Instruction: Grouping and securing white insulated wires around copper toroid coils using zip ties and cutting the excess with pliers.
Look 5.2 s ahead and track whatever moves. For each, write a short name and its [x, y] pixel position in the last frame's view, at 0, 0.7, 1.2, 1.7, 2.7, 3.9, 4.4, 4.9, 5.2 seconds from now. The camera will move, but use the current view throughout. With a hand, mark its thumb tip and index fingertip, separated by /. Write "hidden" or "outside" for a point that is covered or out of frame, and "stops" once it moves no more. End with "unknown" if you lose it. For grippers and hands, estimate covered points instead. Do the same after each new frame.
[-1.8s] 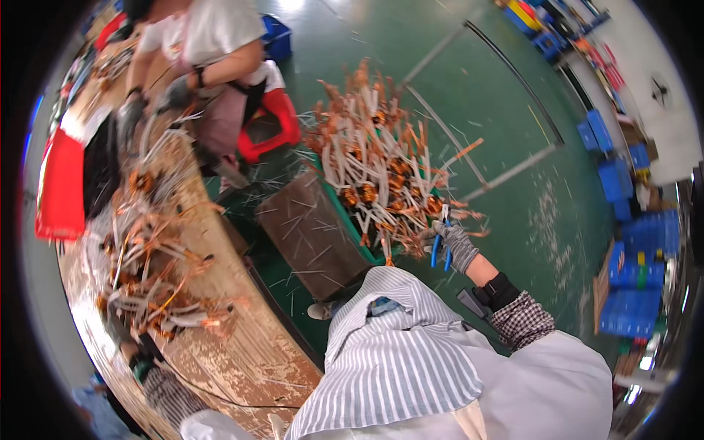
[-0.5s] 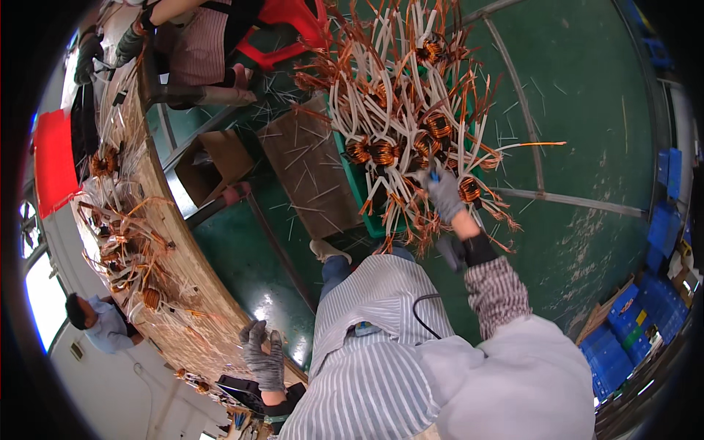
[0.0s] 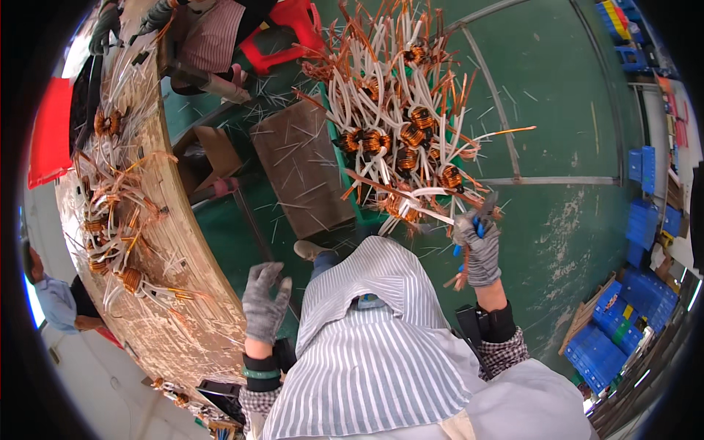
blue-handled cutting pliers: [481, 220] hidden [529, 225] [161, 299] [318, 231] [314, 230] [556, 337] [364, 205] [173, 306]
copper toroid coil with white wires: [396, 202] [278, 259] [230, 211] [262, 255] [246, 294] [262, 292] [171, 291] [131, 325] [145, 349]
left hand: [287, 283]/[281, 267] [325, 208]/[314, 133] [234, 216]/[215, 188] [258, 259]/[227, 231] [221, 302]/[205, 255] [232, 300]/[225, 255] [183, 295]/[154, 275] [131, 342]/[125, 315] [215, 403]/[200, 375]

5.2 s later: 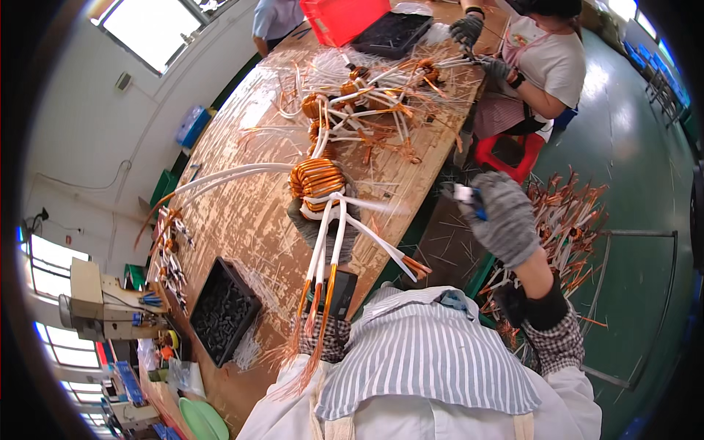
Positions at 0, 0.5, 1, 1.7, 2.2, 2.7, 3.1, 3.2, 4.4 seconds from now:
blue-handled cutting pliers: [469, 197] [378, 213] [384, 215] [400, 213] [385, 199] [383, 205] [387, 209] [387, 207] [424, 250]
copper toroid coil with white wires: [317, 183] [314, 204] [334, 204] [315, 180] [320, 175] [323, 179] [330, 178] [331, 176] [347, 174]
left hand: [297, 281]/[317, 254] [281, 222]/[304, 191] [298, 220]/[324, 192] [293, 199]/[321, 176] [294, 194]/[323, 169] [305, 195]/[336, 171] [307, 194]/[337, 172] [308, 195]/[335, 173] [336, 180]/[348, 166]
right hand: [467, 205]/[477, 188] [385, 214]/[385, 189] [395, 212]/[388, 188] [406, 218]/[414, 200] [391, 205]/[389, 181] [396, 201]/[391, 186] [393, 214]/[392, 194] [391, 214]/[393, 196] [418, 243]/[406, 246]

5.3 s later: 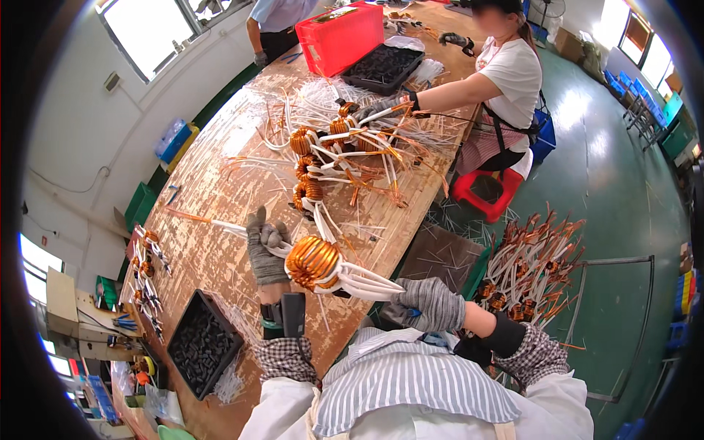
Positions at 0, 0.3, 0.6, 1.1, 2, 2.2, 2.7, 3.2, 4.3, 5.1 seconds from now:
blue-handled cutting pliers: [405, 308] [414, 270] [401, 181] [497, 344] [525, 280] [549, 310] [617, 336] [604, 322] [528, 304] [526, 300]
copper toroid coil with white wires: [313, 263] [345, 225] [348, 161] [367, 183] stops
copper toroid coil with white wires: [497, 300] [497, 300] [497, 300] [497, 300] [497, 300] [515, 302] [533, 309] [477, 293] [464, 286] [465, 289]
left hand: [251, 219]/[270, 207] [306, 181]/[305, 182] [307, 130]/[293, 116] [335, 153]/[333, 132] [361, 329]/[359, 308] [385, 321]/[384, 305] [469, 309]/[480, 274] [482, 323]/[488, 281] [487, 320]/[480, 279] [489, 322]/[484, 282]
right hand: [396, 320]/[395, 307] [406, 264]/[401, 272] [403, 191]/[406, 183] [500, 328]/[497, 330] [528, 267]/[525, 271] [547, 300]/[542, 302] [618, 326]/[607, 334] [621, 304]/[612, 312] [530, 309]/[539, 299] [529, 302]/[540, 281]

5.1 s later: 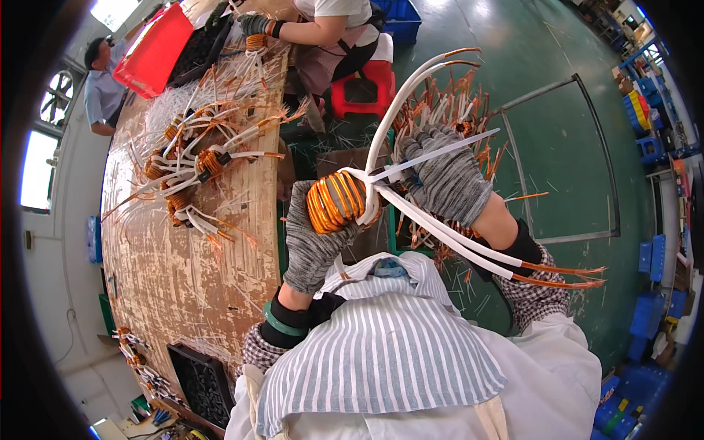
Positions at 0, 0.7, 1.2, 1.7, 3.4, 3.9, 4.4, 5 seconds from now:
blue-handled cutting pliers: [401, 176] [407, 180] [473, 210] [442, 138] [252, 150] [274, 151] [283, 148] [285, 156]
copper toroid coil with white wires: [337, 201] [344, 201] [276, 138] [229, 179] [218, 189] [221, 185] [224, 183] [228, 183]
left hand: [362, 226]/[326, 187] [366, 226]/[334, 186] [252, 149]/[270, 127] [216, 204]/[228, 177] [201, 185]/[221, 160] [189, 192]/[217, 159] [203, 193]/[221, 160] [209, 194]/[229, 163]
right hand: [407, 177]/[407, 146] [411, 184]/[417, 164] [469, 183]/[469, 194] [428, 142]/[433, 130] [249, 184]/[248, 161] [290, 160]/[300, 140] [298, 159]/[310, 142] [297, 161]/[308, 150]

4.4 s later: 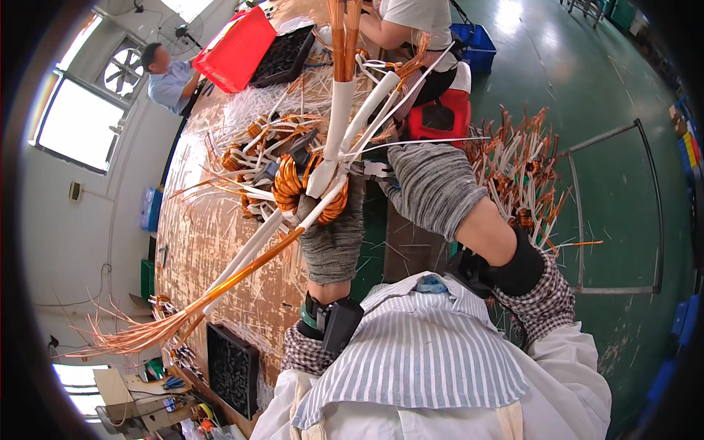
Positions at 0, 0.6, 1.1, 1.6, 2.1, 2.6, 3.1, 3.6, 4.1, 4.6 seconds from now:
blue-handled cutting pliers: [377, 169] [377, 177] [379, 177] [414, 169] [393, 165] [394, 156] [395, 154] [396, 151] [399, 154] [405, 154]
copper toroid coil with white wires: [311, 189] [315, 191] [322, 191] [332, 186] [334, 185] [337, 184] stops
left hand: [298, 197]/[316, 169] [302, 199]/[322, 173] [306, 195]/[328, 171] [305, 190]/[341, 165] unknown
right hand: [391, 182]/[402, 168] [388, 183]/[398, 175] [388, 186]/[398, 176] [408, 175]/[411, 169] [401, 172]/[409, 157] [413, 166]/[416, 147] [413, 168]/[418, 133] [417, 160]/[419, 132] [411, 158]/[416, 142] [417, 163]/[422, 145]

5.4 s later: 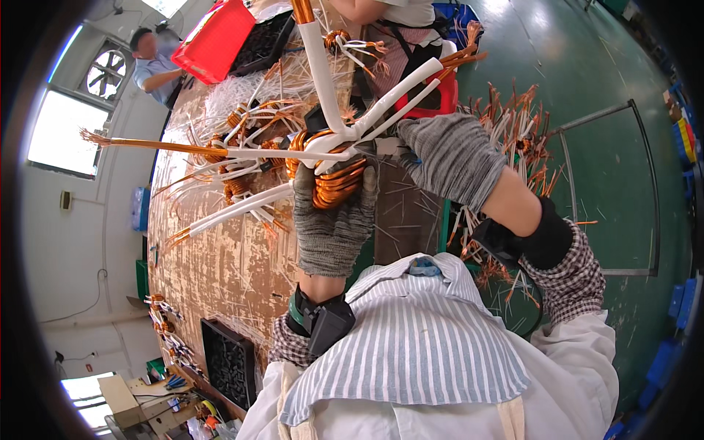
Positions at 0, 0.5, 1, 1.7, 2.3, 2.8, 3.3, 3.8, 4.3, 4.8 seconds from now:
blue-handled cutting pliers: [388, 147] [408, 158] [427, 168] [366, 199] [479, 220] [494, 273] [453, 190] [475, 192] [511, 197] [526, 177]
copper toroid coil with white wires: [328, 170] [354, 155] [386, 199] [329, 218] [217, 146] stops
copper toroid coil with white wires: hidden hidden hidden hidden [458, 196] [458, 196] [454, 200] [453, 215] [481, 198] [445, 240]
left hand: [301, 164]/[337, 145] [356, 173]/[371, 161] [394, 210]/[383, 177] [241, 219]/[264, 203] [199, 140]/[199, 143] [214, 141]/[199, 139] [359, 295]/[355, 290] [355, 301]/[351, 288] [409, 248]/[396, 217] [421, 254]/[457, 213]
right hand: [407, 160]/[411, 142] [379, 229]/[374, 200] [463, 213]/[460, 197] [390, 239]/[380, 219] [483, 208]/[479, 226] [484, 272]/[482, 277] [463, 190]/[464, 189] [478, 196]/[476, 194] [519, 202]/[520, 192] [513, 199]/[499, 174]

